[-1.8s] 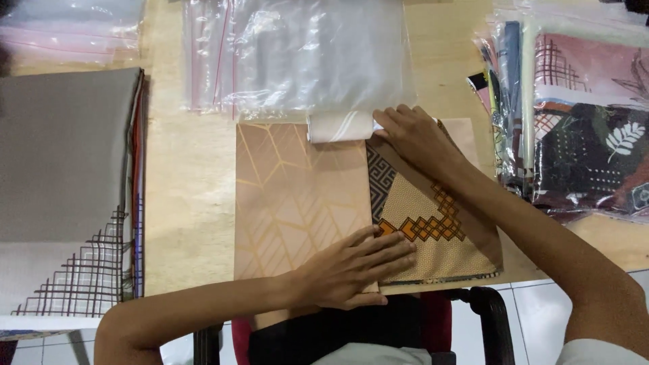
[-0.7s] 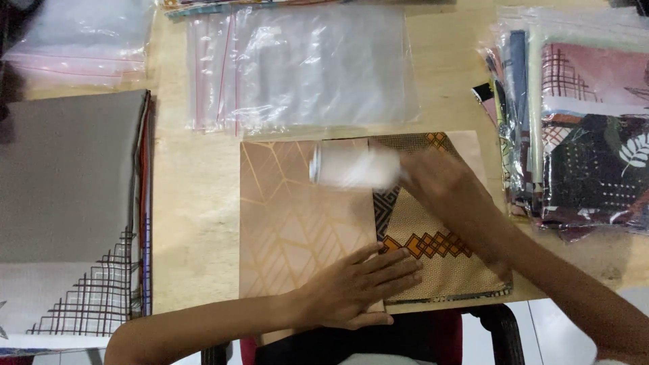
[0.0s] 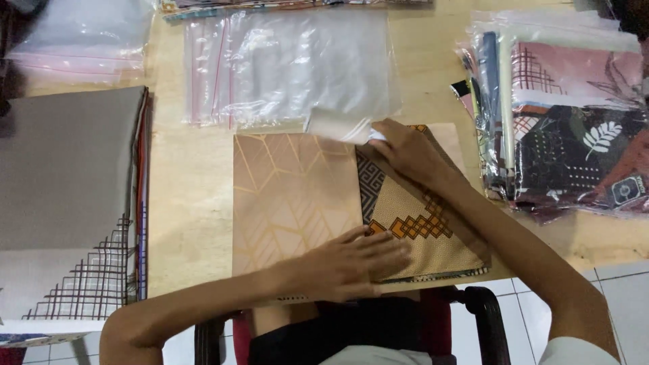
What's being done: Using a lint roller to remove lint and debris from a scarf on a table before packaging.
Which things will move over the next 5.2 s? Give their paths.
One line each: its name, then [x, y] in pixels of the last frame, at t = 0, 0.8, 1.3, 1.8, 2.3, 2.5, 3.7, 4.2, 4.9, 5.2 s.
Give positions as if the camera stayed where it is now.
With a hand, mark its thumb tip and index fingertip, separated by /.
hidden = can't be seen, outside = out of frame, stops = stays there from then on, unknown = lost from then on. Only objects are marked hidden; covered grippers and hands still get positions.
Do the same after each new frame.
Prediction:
white lint roller: [348, 128] [353, 227] [358, 274] [374, 282] [352, 204] [352, 215] [359, 291] [317, 217] [292, 266] [295, 287]
left hand: [383, 291]/[411, 255] [364, 168]/[382, 143] [365, 168]/[382, 144] [364, 168]/[382, 145] [363, 166]/[380, 145] [361, 168]/[380, 144] [363, 169]/[380, 145] [315, 141]/[325, 115] [298, 161]/[313, 137] [299, 159]/[314, 137]
right hand: [372, 141]/[369, 127] [380, 229]/[381, 220] [388, 280]/[388, 268] [401, 278]/[404, 265] [378, 210]/[377, 198] [381, 219]/[382, 210] [388, 292]/[396, 283] [353, 224]/[349, 217] [322, 273]/[323, 260] [326, 285]/[326, 273]

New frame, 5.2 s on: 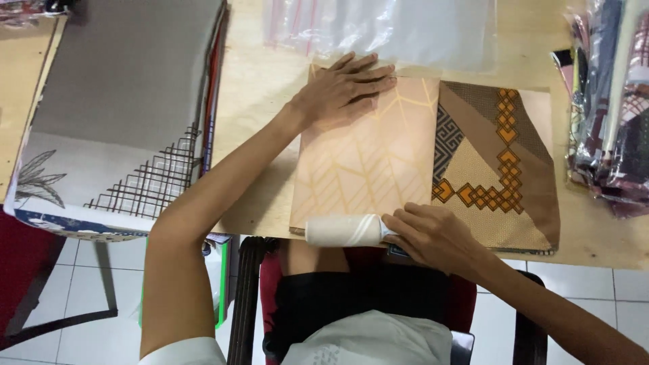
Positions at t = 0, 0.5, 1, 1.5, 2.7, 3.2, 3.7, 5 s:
white lint roller: [353, 230] [349, 136] [324, 118] [320, 75] [326, 113] [314, 219] [346, 188] [429, 99]
left hand: [375, 102]/[396, 81] [356, 246]/[384, 199] [358, 244]/[376, 192] [356, 241]/[375, 194] [338, 75]/[355, 69] [337, 78]/[353, 64] [339, 73]/[350, 61] [341, 99]/[339, 63]
right hand: [386, 233]/[387, 222] [387, 151]/[384, 139] [354, 120]/[353, 112] [344, 84]/[345, 74] [354, 134]/[355, 120] [346, 229]/[345, 211] [378, 216]/[377, 201] [414, 133]/[400, 132]

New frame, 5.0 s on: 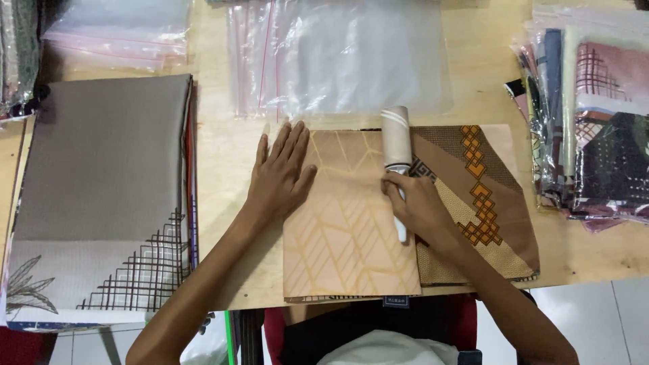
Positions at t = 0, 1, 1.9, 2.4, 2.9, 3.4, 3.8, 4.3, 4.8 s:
white lint roller: [398, 154] [427, 136] [422, 129] [392, 197] [371, 289] [420, 284] [417, 187] [365, 147] [400, 141]
left hand: [314, 168]/[308, 132] [363, 130]/[364, 124] [362, 127]/[360, 124] [338, 217]/[348, 187] [344, 292]/[335, 247] [350, 302]/[335, 246] [345, 197]/[342, 158] [340, 163]/[328, 128] [341, 164]/[330, 129]
right hand: [389, 188]/[376, 186] [404, 166]/[407, 166] [404, 157]/[405, 155] [395, 236]/[382, 234] [370, 338]/[364, 332] [420, 329]/[413, 325] [416, 231]/[424, 222] [361, 185]/[353, 190] [404, 177]/[391, 172]

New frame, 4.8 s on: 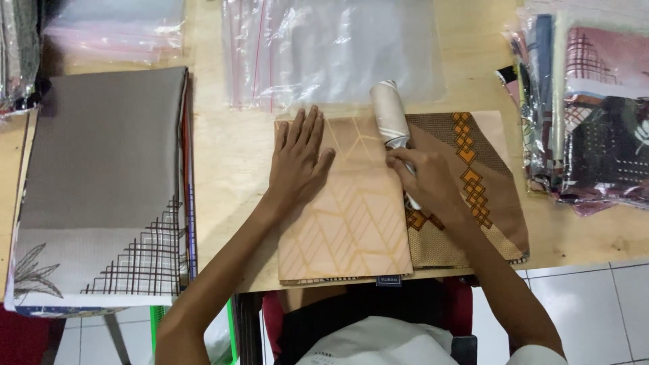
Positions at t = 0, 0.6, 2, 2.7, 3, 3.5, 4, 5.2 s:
white lint roller: [392, 126] [362, 193] [312, 131] [296, 110] [326, 122] [338, 132] [430, 131] [422, 250]
left hand: [334, 149]/[324, 115] [367, 278]/[368, 269] [364, 280]/[379, 233] [351, 275]/[365, 239] [306, 171]/[301, 137] [321, 160]/[305, 121] [324, 162]/[310, 125] [405, 251]/[405, 209]
right hand: [396, 161]/[384, 157] [406, 218]/[406, 210] [350, 148]/[340, 126] [327, 126]/[325, 114] [344, 173]/[333, 170] [343, 175]/[343, 183] [428, 167]/[420, 165] [421, 296]/[411, 295]

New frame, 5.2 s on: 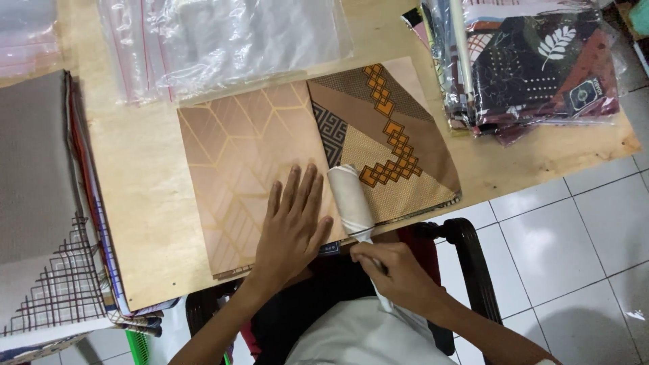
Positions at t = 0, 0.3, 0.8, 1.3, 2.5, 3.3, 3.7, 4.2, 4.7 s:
white lint roller: [354, 213] [434, 195] [443, 185] [322, 130] [404, 88] [375, 132] [430, 126] [387, 180] [419, 181]
left hand: [331, 217]/[322, 174] [330, 218]/[321, 175] [327, 217]/[318, 173] [306, 138]/[295, 96] [305, 141]/[296, 96] [307, 141]/[295, 98] [310, 147]/[295, 98] stops
right hand: [359, 259]/[351, 261] [434, 242]/[419, 235] [441, 232]/[429, 222] [326, 166]/[318, 167] [401, 123]/[393, 119] [379, 176]/[369, 171] [423, 164]/[414, 159] [392, 222]/[378, 213] [413, 223]/[407, 223]

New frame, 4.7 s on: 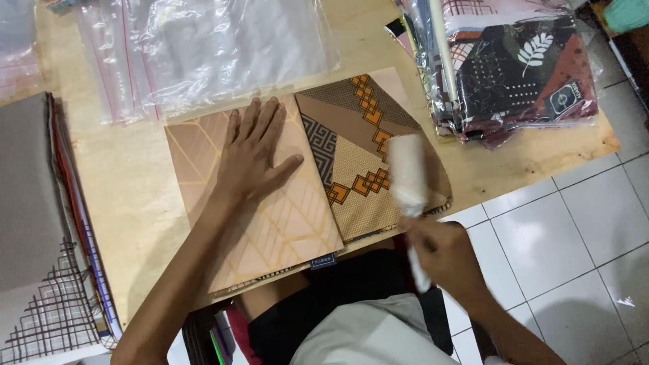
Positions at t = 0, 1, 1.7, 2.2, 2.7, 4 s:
white lint roller: [410, 189] [385, 212] [443, 191] [331, 167] [424, 141] [313, 121]
right hand: [406, 230]/[400, 230] [394, 261]/[382, 249] [444, 228]/[434, 220] [343, 202]/[331, 199] [422, 176]/[415, 170] [322, 156]/[311, 152]

